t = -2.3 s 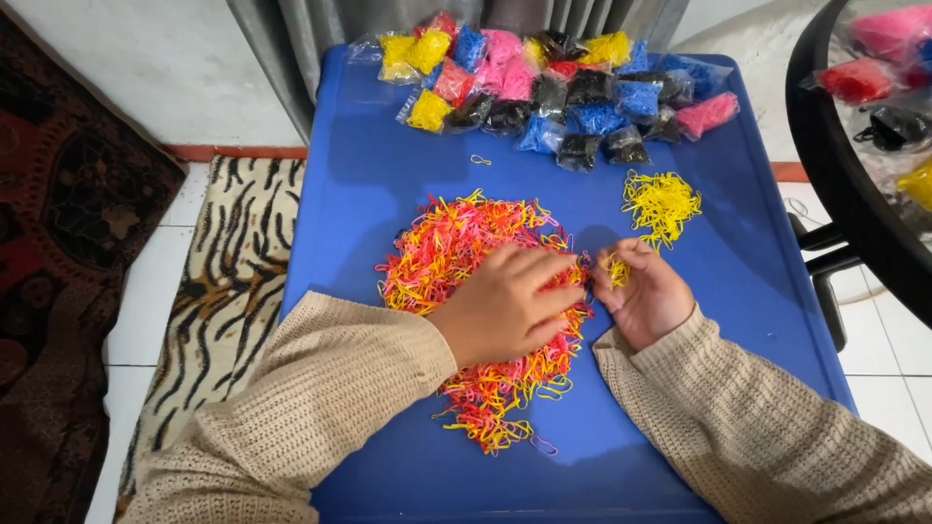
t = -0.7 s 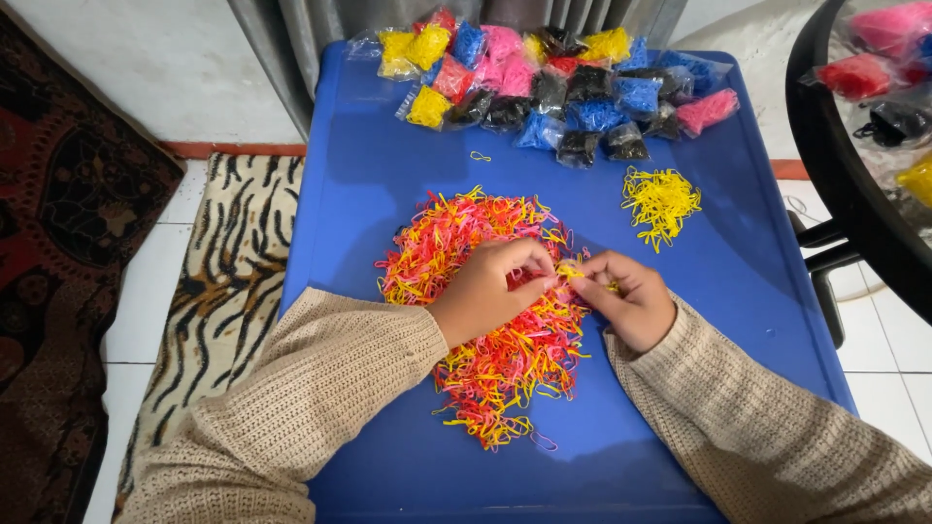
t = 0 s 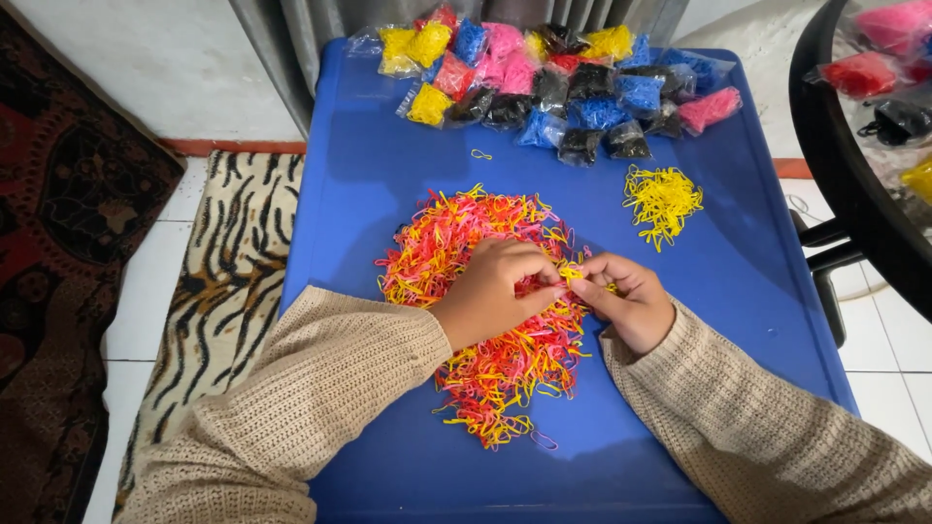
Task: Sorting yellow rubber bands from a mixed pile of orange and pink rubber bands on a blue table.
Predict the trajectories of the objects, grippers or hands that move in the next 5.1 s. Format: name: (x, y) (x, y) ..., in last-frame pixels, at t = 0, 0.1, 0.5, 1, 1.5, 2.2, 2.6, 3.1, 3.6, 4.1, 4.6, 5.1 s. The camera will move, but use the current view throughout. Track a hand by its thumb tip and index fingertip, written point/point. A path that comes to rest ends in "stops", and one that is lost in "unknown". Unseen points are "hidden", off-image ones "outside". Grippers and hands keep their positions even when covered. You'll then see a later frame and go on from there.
small bunch of yellow rubber bands: (571, 272) (572, 271) (577, 269) (568, 296) (641, 219) hidden hidden hidden hidden hidden hidden hidden
left hand: (559, 292)/(558, 286) (560, 291)/(557, 287) (546, 286)/(528, 284) (563, 287)/(567, 279) (543, 273)/(550, 266) (505, 265)/(539, 253) (524, 278)/(542, 273) (541, 299)/(544, 294) (543, 287)/(552, 274) (546, 303)/(554, 292) stops
right hand: (576, 283)/(575, 276) (577, 280)/(576, 274) (580, 277)/(581, 275) (563, 304)/(563, 300) (644, 228)/(643, 226) (644, 248)/(625, 231) (583, 292)/(570, 282) (559, 308)/(556, 298) (563, 297)/(562, 281) (555, 319)/(553, 281) (562, 304)/(562, 295) (587, 278)/(589, 274)

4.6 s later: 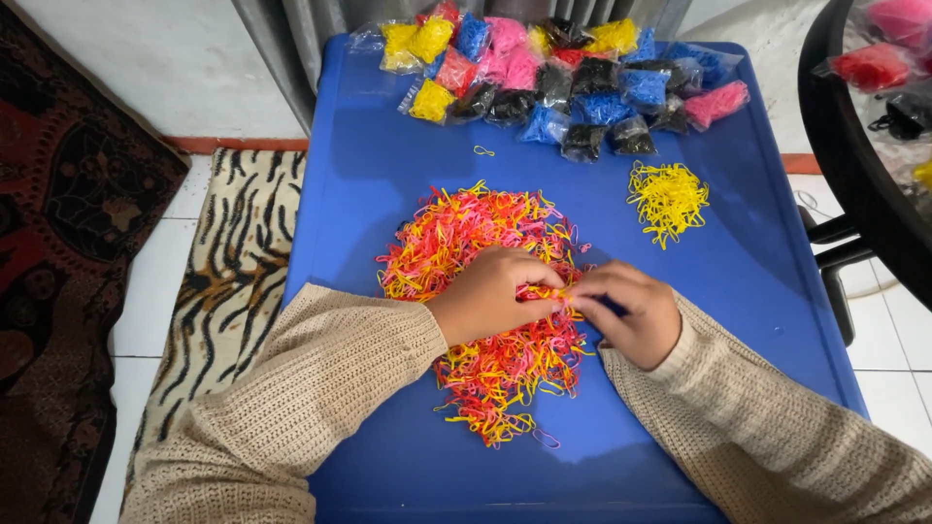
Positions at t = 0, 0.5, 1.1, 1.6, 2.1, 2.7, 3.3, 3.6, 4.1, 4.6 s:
few yellow rubber bands: (558, 294) (576, 278) (579, 275) (570, 283) (567, 286) (579, 275) (576, 280) (586, 265) (575, 278) (564, 288)
left hand: (556, 305)/(561, 289) (555, 302)/(561, 285) (564, 284)/(564, 292) (558, 281)/(565, 287) (562, 290)/(565, 290) (558, 293)/(564, 277) (570, 308)/(567, 278) (557, 302)/(563, 296) (558, 289)/(563, 284) (559, 294)/(563, 285)
right hand: (566, 302)/(566, 293) (592, 276)/(594, 271) (581, 281)/(581, 274) (573, 298)/(568, 275) (577, 288)/(576, 280) (589, 280)/(590, 270) (581, 280)/(581, 271) (596, 264)/(594, 253) (580, 286)/(573, 269) (568, 290)/(566, 279)

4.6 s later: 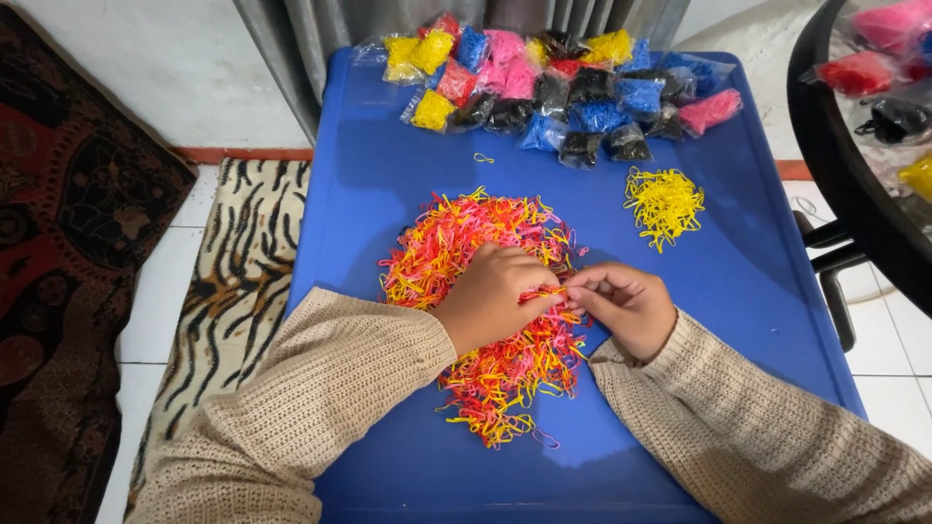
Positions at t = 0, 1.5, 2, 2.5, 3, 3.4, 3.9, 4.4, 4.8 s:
left hand: (556, 297)/(561, 288) (523, 265)/(548, 261) (532, 313)/(534, 279) (533, 289)/(541, 266) (548, 311)/(556, 254) (553, 310)/(559, 249) (565, 306)/(583, 269) (559, 291)/(567, 285) (552, 284)/(560, 276)
right hand: (566, 293)/(564, 282) (584, 279)/(571, 269) (571, 292)/(564, 274) (569, 295)/(565, 266) (559, 307)/(557, 282) (554, 305)/(554, 286) (570, 295)/(577, 283) (569, 294)/(567, 285) (575, 280)/(567, 282)

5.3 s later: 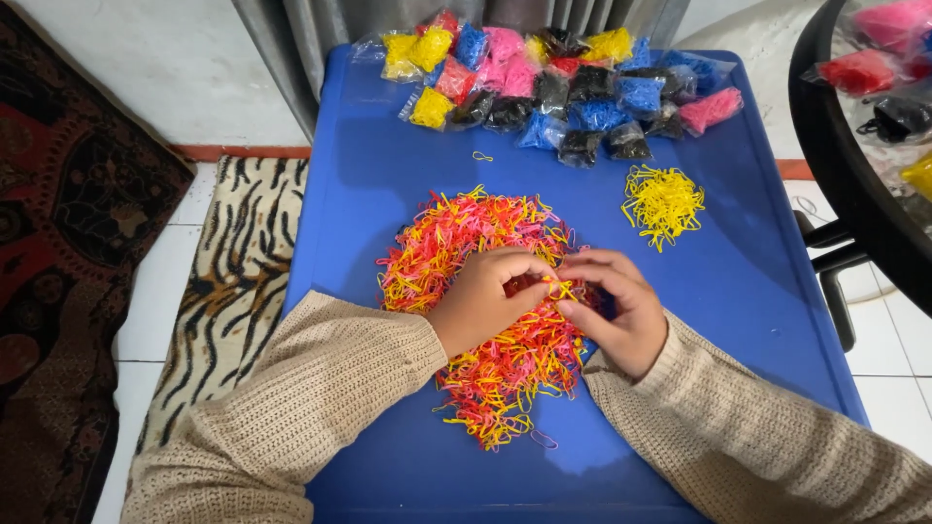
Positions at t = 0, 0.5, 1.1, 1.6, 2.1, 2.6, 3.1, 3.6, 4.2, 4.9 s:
small tangle of yellow rubber bands: (555, 288) (554, 293) (564, 283) (573, 273) hidden hidden hidden hidden hidden hidden
left hand: (549, 284)/(559, 272) (552, 297)/(555, 280) (552, 285)/(557, 265) (548, 284)/(557, 268) (550, 308)/(541, 293) (530, 287)/(539, 277) (530, 272)/(543, 263) (560, 330)/(579, 313) (566, 345)/(581, 334) (555, 302)/(566, 297)
right hand: (557, 305)/(560, 272) (567, 302)/(558, 296) (570, 293)/(571, 277) (579, 286)/(581, 274) (594, 276)/(581, 262) (573, 280)/(579, 273) (592, 262)/(593, 239) (572, 293)/(586, 286) (608, 252)/(597, 242) (563, 301)/(563, 272)

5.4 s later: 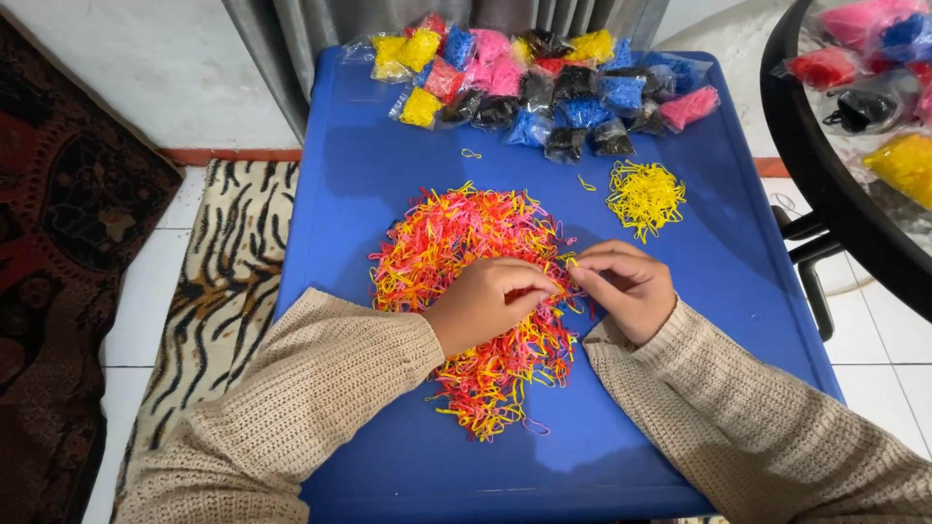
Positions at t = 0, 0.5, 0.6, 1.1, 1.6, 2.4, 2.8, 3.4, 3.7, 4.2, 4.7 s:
yellow rubber band: hidden hidden hidden hidden hidden hidden (558, 304) (553, 300) (557, 291) (563, 279) (570, 265)
left hand: (545, 290)/(558, 290) (542, 290)/(560, 286) (540, 287)/(562, 273) (537, 296)/(553, 234) (537, 297)/(561, 243) (530, 303)/(560, 315) (529, 301)/(554, 314) (549, 306)/(554, 285) (550, 294)/(553, 281) (546, 292)/(552, 277) (544, 289)/(550, 282)
right hand: (573, 274)/(574, 266) (560, 286)/(558, 276) (566, 279)/(565, 271) (573, 271)/(576, 265) (556, 284)/(559, 278) (566, 302)/(556, 280) (561, 303)/(553, 295) (557, 309)/(558, 299) (559, 298)/(562, 286) (573, 283)/(574, 271) (573, 269)/(577, 261)

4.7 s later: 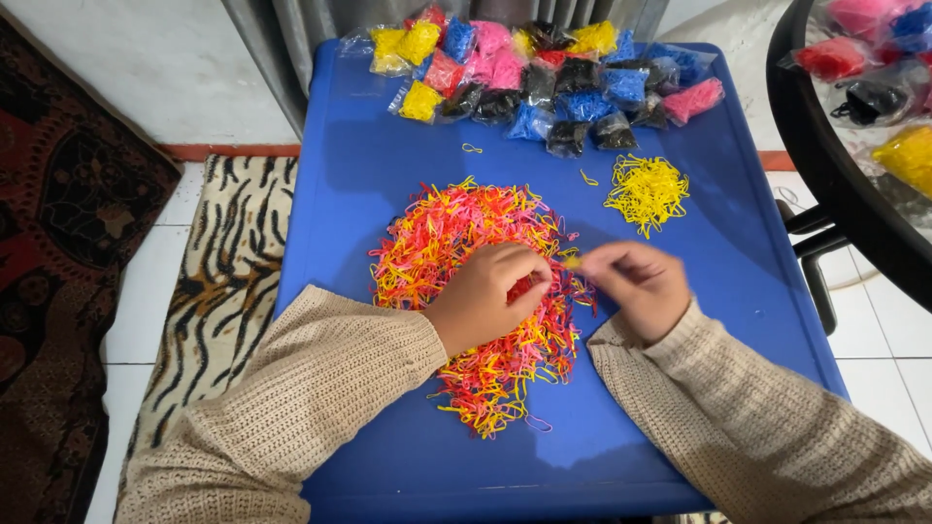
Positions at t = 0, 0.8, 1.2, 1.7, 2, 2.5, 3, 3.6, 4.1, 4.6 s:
left hand: (547, 286)/(552, 279) (551, 309)/(552, 287) (551, 298)/(545, 296) (550, 286)/(548, 284) (551, 284)/(550, 282) (557, 292)/(558, 289) (557, 290)/(555, 292) (559, 296)/(561, 294) (559, 297)/(561, 290) (552, 293)/(558, 283)
right hand: (576, 266)/(580, 257) (569, 292)/(567, 284) (570, 274)/(566, 264) (572, 276)/(574, 267) (577, 273)/(574, 261) (567, 287)/(566, 274) (577, 278)/(578, 262) (566, 291)/(566, 283) (586, 276)/(576, 273) (570, 282)/(572, 275)

